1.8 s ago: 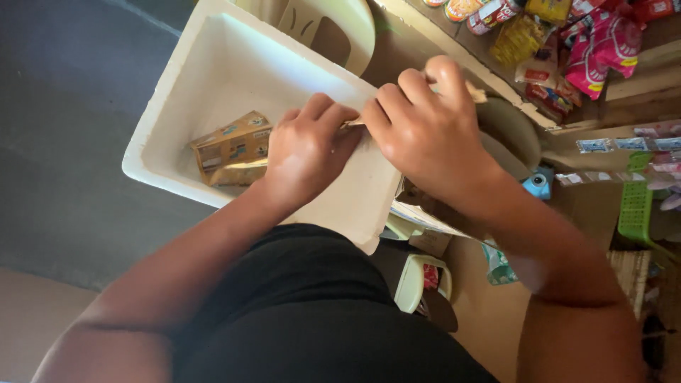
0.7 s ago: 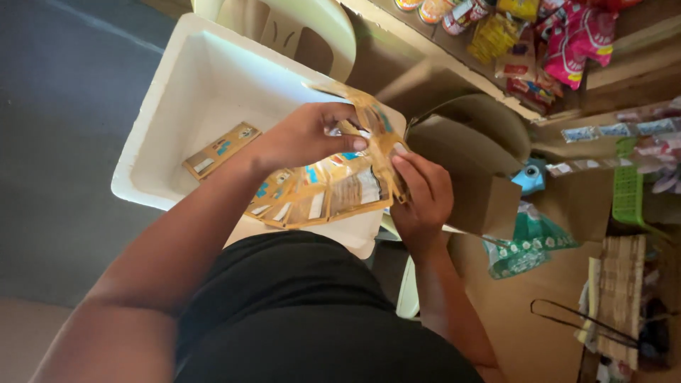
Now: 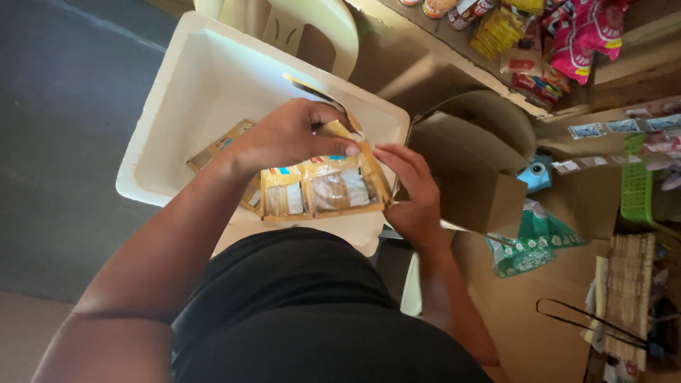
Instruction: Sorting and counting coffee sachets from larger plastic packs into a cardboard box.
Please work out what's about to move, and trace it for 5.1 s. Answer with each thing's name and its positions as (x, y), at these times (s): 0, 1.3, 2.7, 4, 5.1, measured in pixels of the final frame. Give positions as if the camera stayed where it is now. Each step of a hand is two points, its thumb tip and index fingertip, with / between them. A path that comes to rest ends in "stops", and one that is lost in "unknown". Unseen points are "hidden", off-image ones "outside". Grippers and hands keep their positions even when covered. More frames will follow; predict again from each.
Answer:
strip of gold coffee sachets: (317, 183) (283, 199) (274, 204) (261, 202) (267, 197)
gold coffee sachet: hidden (329, 135) (339, 170) (323, 188) (328, 184)
left hand: (356, 151)/(357, 141) (315, 184)/(310, 167) (310, 209)/(316, 180) (295, 203)/(294, 187) (310, 192)/(295, 183)
right hand: (375, 187)/(385, 152) (322, 179)/(322, 167) (326, 211)/(327, 183) (310, 210)/(315, 198) (322, 196)/(322, 186)

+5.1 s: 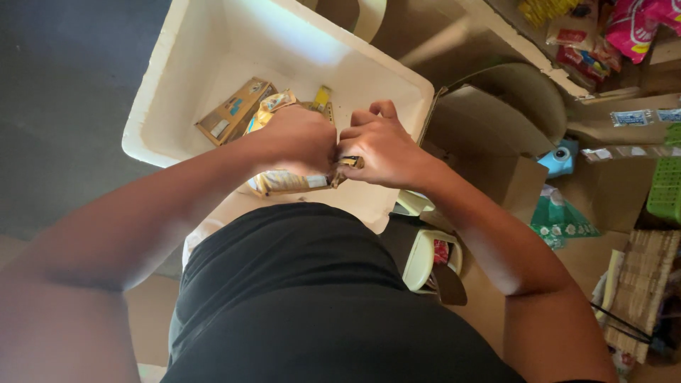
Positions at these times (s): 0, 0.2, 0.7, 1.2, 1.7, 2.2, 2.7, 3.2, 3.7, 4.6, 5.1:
strip of gold coffee sachets: (285, 170) (287, 171) (289, 174) (291, 177) (275, 133) (279, 134) (286, 131) (293, 139) (283, 147) (350, 99) (421, 120)
gold coffee sachet: (350, 163) (353, 163) (357, 166) (358, 166) (353, 166) (356, 170) (370, 172) (371, 166) (420, 114) hidden hidden
left hand: (330, 169)/(315, 159) (331, 170)/(317, 163) (330, 184)/(324, 174) (328, 186)/(329, 178) (336, 180)/(314, 170) (337, 178)/(318, 171) (343, 179)/(334, 182) (343, 180)/(339, 179) (313, 125)/(310, 117) (340, 4)/outside (403, 35)/(395, 35)
right hand: (342, 175)/(343, 164) (344, 174)/(346, 165) (348, 180)/(352, 174) (346, 189)/(351, 176) (346, 180)/(349, 174) (348, 183)/(353, 175) (357, 186)/(366, 178) (357, 187)/(365, 173) (396, 125)/(407, 116) (383, 132)/(405, 84) (501, 149)/(514, 106)

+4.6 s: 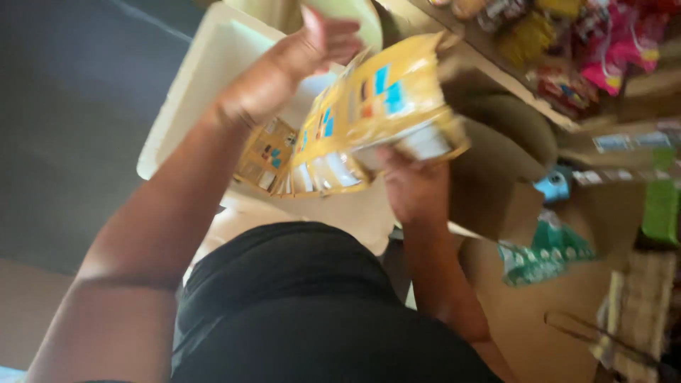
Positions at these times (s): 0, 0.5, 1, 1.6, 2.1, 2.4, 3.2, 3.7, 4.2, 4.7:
strip of gold coffee sachets: (346, 128) (410, 146) (352, 170) (348, 180) (345, 195) (330, 177) (327, 198) (331, 203) (306, 181) (311, 196)
gold coffee sachet: hidden hidden hidden hidden (417, 200) (409, 203) (411, 211) (413, 210) (390, 201) (396, 203)
left hand: (335, 51)/(359, 35) (390, 74)/(385, 73) (398, 118)/(386, 119) (391, 153)/(391, 96) (387, 186)/(379, 163) (385, 179)/(382, 172) (386, 212)/(373, 199) (377, 201)/(363, 191) (354, 229)/(361, 203) (350, 214)/(361, 202)
right hand: (376, 157)/(395, 114) (483, 171)/(493, 133) (434, 150)/(458, 114) (396, 187)/(405, 161) (404, 186)/(418, 166) (398, 187)/(403, 171) (396, 207)/(397, 187) (397, 203)/(392, 186) (396, 226)/(383, 180) (386, 174)/(381, 159)

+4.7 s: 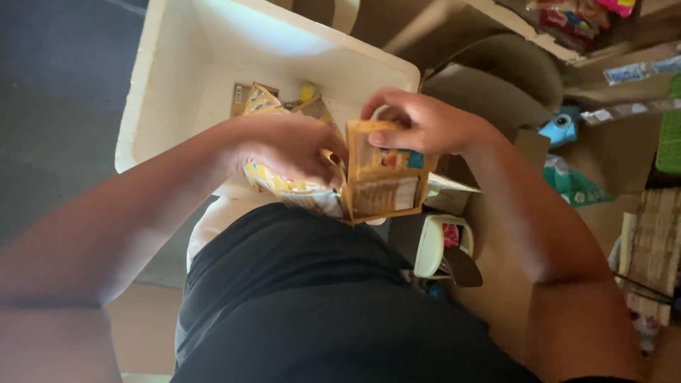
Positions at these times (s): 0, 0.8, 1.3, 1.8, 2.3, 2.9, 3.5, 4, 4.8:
strip of gold coffee sachets: (293, 176) (287, 162) (281, 158) (284, 163) (287, 163) (283, 162) (281, 159) (273, 128) (281, 127)
gold coffee sachet: (387, 170) (363, 167) (370, 169) (370, 170) (373, 169) (362, 166) (362, 162) (360, 168) (372, 184)
left hand: (336, 190)/(348, 175) (331, 183)/(335, 154) (344, 186)/(329, 173) (344, 189)/(336, 171) (345, 187)/(340, 171) (340, 182)/(322, 169) (344, 180)/(322, 176) (340, 190)/(329, 184) (347, 210)/(324, 205)
right hand: (372, 140)/(367, 124) (361, 189)/(354, 162) (358, 190)/(356, 168) (362, 187)/(357, 167) (364, 185)/(354, 164) (357, 192)/(370, 162) (358, 176)/(357, 173) (355, 186)/(344, 179) (363, 214)/(364, 200)

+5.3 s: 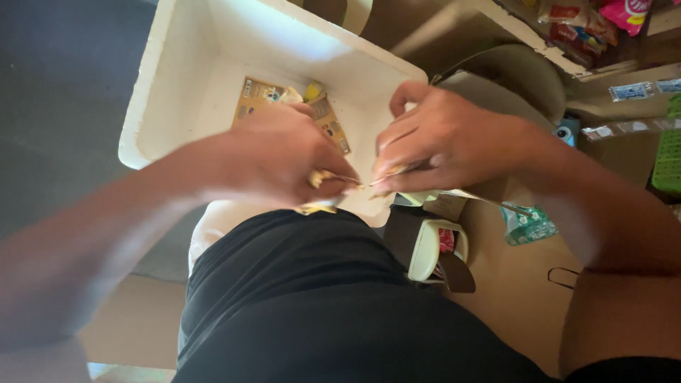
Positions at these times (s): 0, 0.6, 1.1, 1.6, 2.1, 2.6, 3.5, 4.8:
strip of gold coffee sachets: (309, 176) (296, 124) (352, 80) (342, 125) (337, 169) (338, 165) (314, 163) (336, 123)
gold coffee sachet: (396, 172) (348, 147) hidden hidden hidden hidden hidden hidden
gold coffee sachet: hidden hidden hidden (408, 68) (410, 149) (407, 155) (391, 138) (417, 166)
left hand: (345, 194)/(344, 192) (330, 94)/(323, 69) outside (348, 62)/(339, 53) (407, 121)/(405, 107) (394, 113)/(387, 110) (350, 156)/(339, 133) (364, 187)/(363, 74)
right hand: (389, 194)/(392, 188) (359, 133)/(364, 108) (401, 114)/(411, 64) (441, 113)/(446, 90) (408, 131)/(405, 85) (394, 127)/(406, 114) (377, 170)/(390, 83) (392, 161)/(392, 134)

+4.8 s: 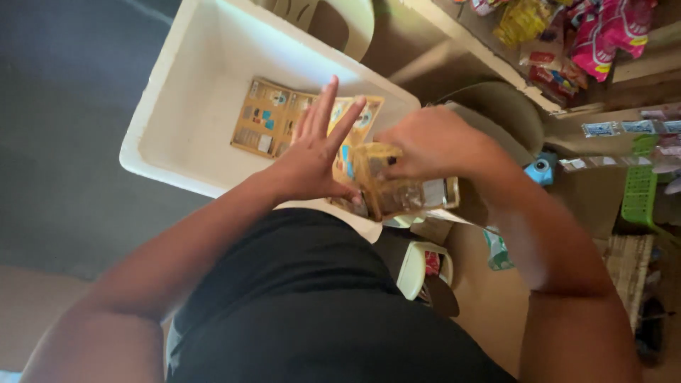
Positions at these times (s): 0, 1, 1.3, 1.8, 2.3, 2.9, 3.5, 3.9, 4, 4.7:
strip of gold coffee sachets: (335, 144) (310, 189) (307, 190) (307, 185) (302, 179) (314, 175) (318, 152) (320, 131) (326, 131) (331, 125)
gold coffee sachet: (410, 186) (402, 187) (398, 182) (390, 175) (394, 167) hidden hidden (347, 170) (347, 170) hidden
left hand: (359, 204)/(362, 100) (361, 186)/(352, 145) (357, 185)/(347, 150) (359, 170)/(350, 149) (344, 177)/(343, 134) (337, 175)/(342, 169) (326, 148)/(333, 142) (340, 113)/(335, 33) (339, 132)/(332, 49) (351, 146)/(359, 136)
right hand: (386, 181)/(387, 156) (378, 189)/(372, 140) (369, 187)/(381, 151) (366, 173)/(377, 145) (369, 173)/(373, 128) (373, 184)/(346, 106) (339, 201)/(353, 117) (365, 143)/(355, 112) (373, 138)/(365, 114) (380, 146)/(383, 137)

